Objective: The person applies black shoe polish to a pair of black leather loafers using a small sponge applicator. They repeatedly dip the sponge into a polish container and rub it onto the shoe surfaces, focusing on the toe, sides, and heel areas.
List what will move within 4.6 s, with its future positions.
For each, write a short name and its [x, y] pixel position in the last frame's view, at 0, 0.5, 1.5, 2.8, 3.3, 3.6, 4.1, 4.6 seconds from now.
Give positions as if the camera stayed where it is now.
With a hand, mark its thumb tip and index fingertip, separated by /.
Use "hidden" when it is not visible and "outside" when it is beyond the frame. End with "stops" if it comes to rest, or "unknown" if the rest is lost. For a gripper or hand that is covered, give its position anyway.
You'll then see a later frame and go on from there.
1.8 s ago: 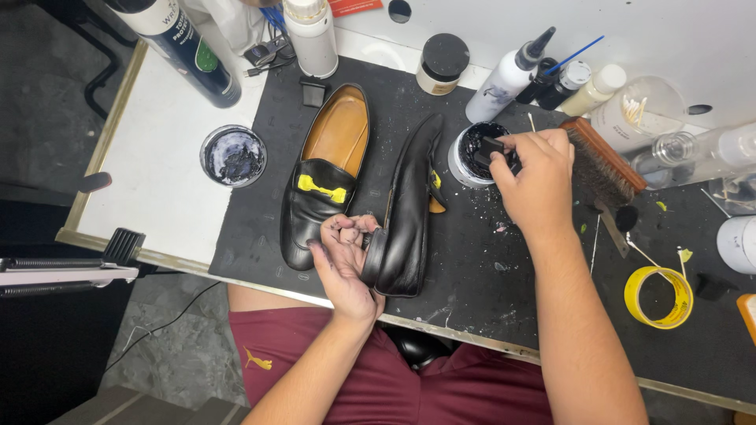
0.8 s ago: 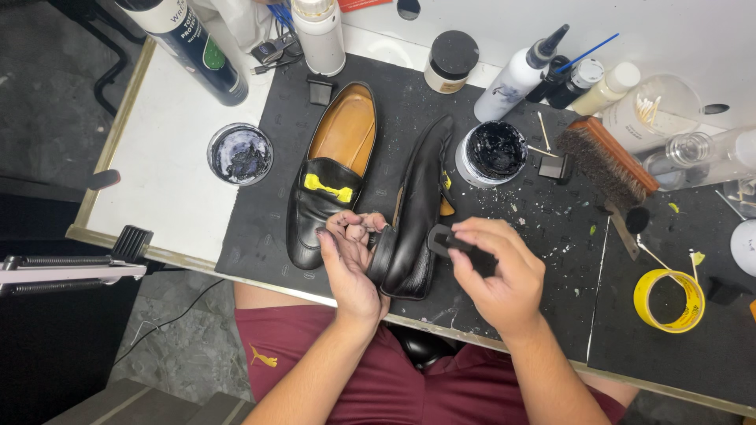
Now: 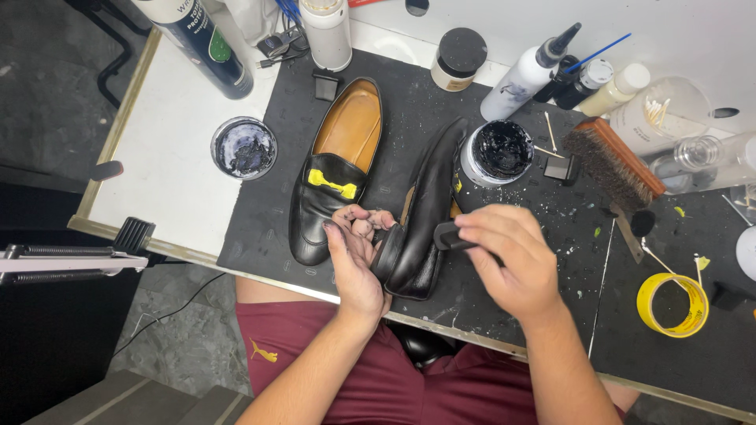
black leather loafer with yellow-taped buckle: [425, 213] [425, 211] [436, 199] [438, 203] [438, 207] stops
small black sponge applicator: [454, 236] [431, 271] [455, 258] [439, 292] [462, 238] [480, 211] [462, 235] [458, 238]
left hand: [326, 224]/[364, 215] [328, 220]/[366, 212] [340, 217]/[379, 206] [342, 221]/[381, 210] [341, 225]/[380, 213] [347, 227]/[387, 216] stops
right hand: [464, 246]/[464, 235] [453, 263]/[444, 257] [469, 275]/[471, 262] [446, 293]/[456, 280] [468, 247]/[477, 230] [479, 220]/[491, 205] [463, 247]/[475, 234] [461, 245]/[471, 231]

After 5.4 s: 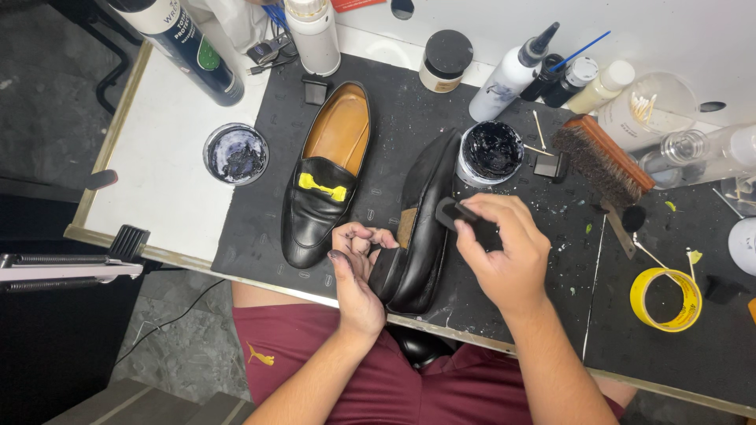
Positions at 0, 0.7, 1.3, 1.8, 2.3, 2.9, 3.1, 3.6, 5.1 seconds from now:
black leather loafer with yellow-taped buckle: [422, 222] [425, 225] [425, 227] [425, 223] [427, 207] [425, 203] [421, 206] [423, 205] [410, 201]
small black sponge applicator: [458, 217] [446, 248] [464, 218] [431, 288] [426, 294] [449, 247] [431, 291] [416, 292] [431, 286]
left hand: [330, 251]/[367, 234] [343, 260]/[372, 239] [340, 264]/[372, 242] [329, 243]/[364, 230] [334, 217]/[368, 210] [334, 210]/[369, 203] [333, 214]/[367, 208] [332, 214]/[368, 206] [320, 215]/[363, 208]
right hand: [460, 226]/[469, 213] [452, 252]/[460, 239] [469, 230]/[478, 216] [435, 290]/[441, 276] [432, 300]/[439, 289] [457, 258]/[467, 243] [437, 298]/[441, 283] [429, 302]/[429, 287] [438, 292]/[444, 278]

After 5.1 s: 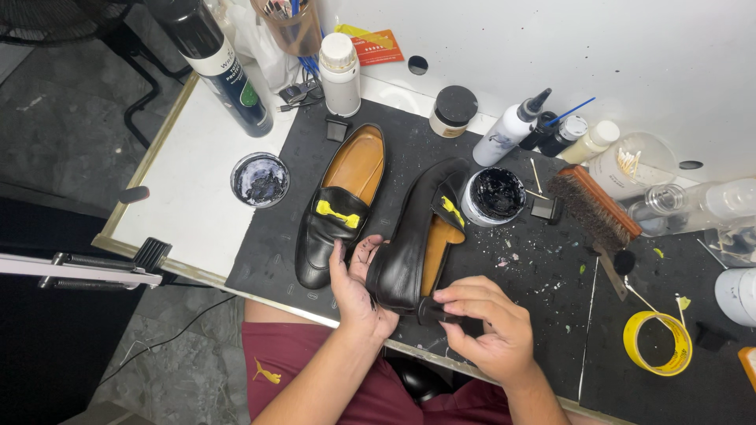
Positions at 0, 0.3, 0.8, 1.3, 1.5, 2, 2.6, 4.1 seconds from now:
black leather loafer with yellow-taped buckle: [419, 234] [420, 234] [420, 235] [432, 240] [442, 240] [418, 263] [438, 323] [459, 306]
small black sponge applicator: [437, 313] [440, 308] [439, 311] [482, 327] [473, 330] [493, 326] [583, 329] [562, 307]
left hand: [335, 241]/[376, 238] [337, 241]/[375, 241] [339, 243]/[374, 245] [350, 253]/[383, 246] [363, 257]/[394, 249] [335, 290]/[361, 266] [314, 294]/[377, 288] [373, 204]/[417, 248]
right hand: [443, 321]/[450, 306] [448, 316]/[455, 302] [446, 319]/[453, 306] [481, 332]/[501, 321] [475, 339]/[488, 326] [501, 337]/[512, 321] [600, 332]/[578, 312] [577, 306]/[559, 285]

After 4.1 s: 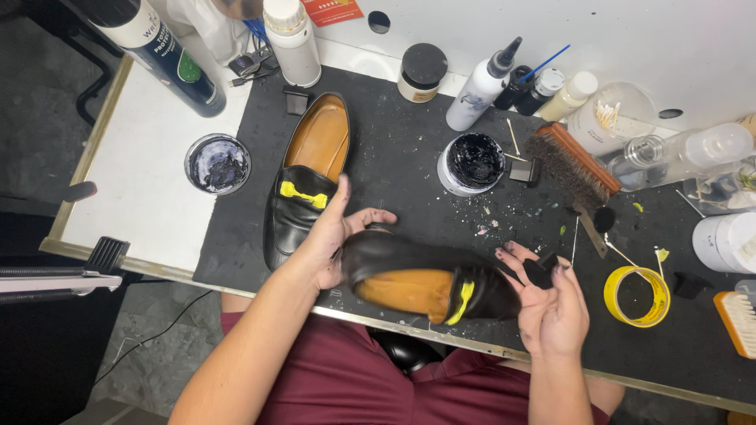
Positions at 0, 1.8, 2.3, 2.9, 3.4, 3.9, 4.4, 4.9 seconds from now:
black leather loafer with yellow-taped buckle: [431, 281] [388, 303] [444, 286] [462, 282] [460, 282] [455, 279] [455, 272] [457, 273]
small black sponge applicator: [542, 270] [480, 163] [540, 272] [540, 283] [544, 298] [542, 292] [539, 274] [531, 260]
left hand: [339, 177]/[391, 220] outside [439, 281]/[420, 277] [441, 268]/[431, 267] [435, 265]/[428, 263] [427, 263]/[425, 257] [433, 266]/[426, 250] [439, 274]/[429, 253]
right hand: [558, 268]/[539, 248] [483, 169]/[490, 152] [543, 278]/[544, 256] [546, 296]/[553, 281] [548, 301]/[552, 286] [541, 300]/[551, 284] [538, 279]/[548, 265] [533, 272]/[541, 255]

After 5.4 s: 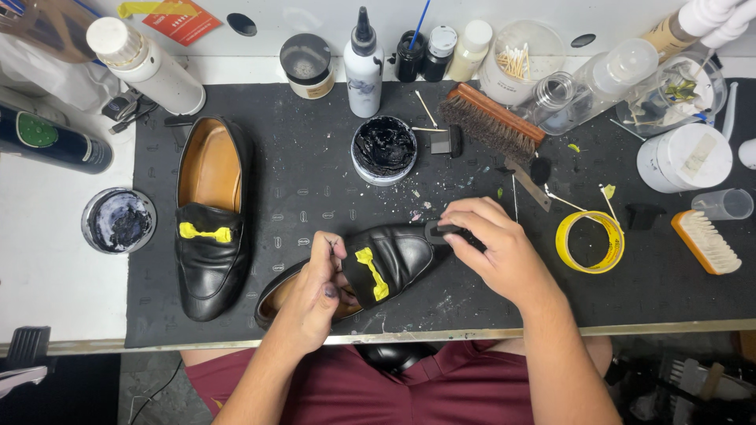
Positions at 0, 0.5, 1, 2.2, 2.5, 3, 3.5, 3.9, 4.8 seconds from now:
small black sponge applicator: [443, 233] [439, 220] [453, 243] [434, 247] [449, 253] [432, 251] [443, 249] [471, 267] [477, 235]
left hand: [327, 290]/[346, 257] [330, 294]/[348, 259] [332, 296]/[348, 260] [383, 391]/[355, 295] [380, 391]/[355, 294] [377, 380]/[353, 291] [370, 363]/[357, 286] [359, 351]/[355, 282] [296, 232]/[348, 246]
right hand: [449, 243]/[448, 226] [445, 230]/[449, 209] [455, 250]/[455, 230] [449, 254]/[433, 244] [465, 258]/[444, 248] [449, 255]/[431, 246] [461, 255]/[444, 246] [482, 271]/[465, 261] [483, 248]/[480, 232]

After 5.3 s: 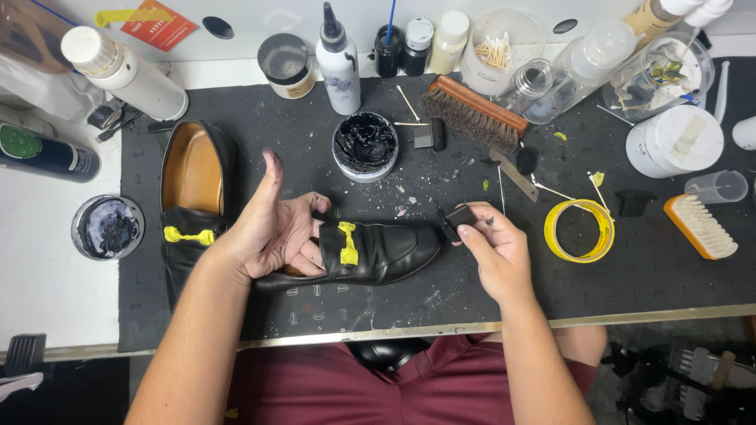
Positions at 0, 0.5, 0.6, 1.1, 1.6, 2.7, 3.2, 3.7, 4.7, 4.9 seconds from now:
small black sponge applicator: [456, 221] [453, 255] [458, 245] [454, 239] [424, 262] [411, 258] [446, 244] [409, 270] [475, 232] [454, 224]
left hand: [257, 151]/[325, 212] [265, 137]/[326, 203] [266, 137]/[326, 203] [266, 135]/[328, 201] [267, 137]/[327, 202] [271, 139]/[334, 200] [274, 137]/[329, 198] [278, 135]/[330, 198] [283, 135]/[328, 198] [285, 135]/[326, 198]
right hand: [463, 229]/[457, 214] [454, 257]/[459, 237] [459, 250]/[462, 230] [456, 247]/[462, 227] [433, 266]/[438, 247] [426, 259]/[433, 239] [443, 260]/[451, 242] [427, 270]/[433, 253] [477, 243]/[487, 228] [459, 237]/[462, 219]

